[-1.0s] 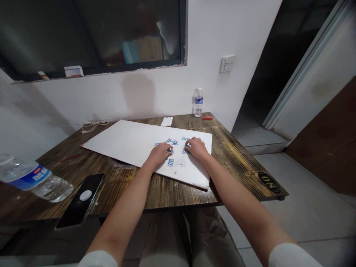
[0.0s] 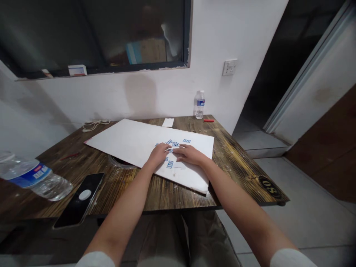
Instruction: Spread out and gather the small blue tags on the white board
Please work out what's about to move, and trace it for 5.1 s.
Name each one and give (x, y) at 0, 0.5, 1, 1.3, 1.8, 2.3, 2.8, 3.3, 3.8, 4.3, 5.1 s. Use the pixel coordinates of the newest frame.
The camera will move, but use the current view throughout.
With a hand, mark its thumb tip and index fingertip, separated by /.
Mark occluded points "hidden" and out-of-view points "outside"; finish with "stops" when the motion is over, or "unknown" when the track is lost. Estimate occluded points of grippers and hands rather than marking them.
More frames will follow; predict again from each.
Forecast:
left hand: (168, 151)/(171, 148) (168, 152)/(171, 153) (173, 152)/(178, 148) (173, 152)/(177, 148) (173, 151)/(176, 149) (173, 152)/(175, 149) (161, 147)/(166, 145) stops
right hand: (177, 160)/(172, 152) (182, 150)/(179, 148) (179, 153)/(177, 146) (176, 155)/(175, 146) (177, 153)/(178, 145) (176, 154)/(176, 146) (192, 140)/(189, 140) (192, 147)/(193, 147) (192, 146)/(194, 143) (191, 152)/(194, 143) (195, 151)/(194, 142)

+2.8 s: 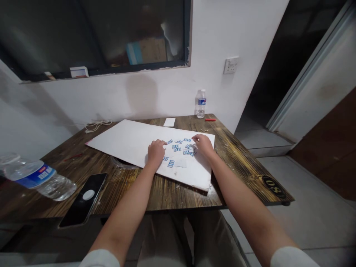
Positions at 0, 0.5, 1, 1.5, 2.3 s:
right hand: (193, 140)/(190, 140) (193, 147)/(194, 147) (193, 145)/(196, 142) (192, 152)/(195, 142) (196, 151)/(195, 142)

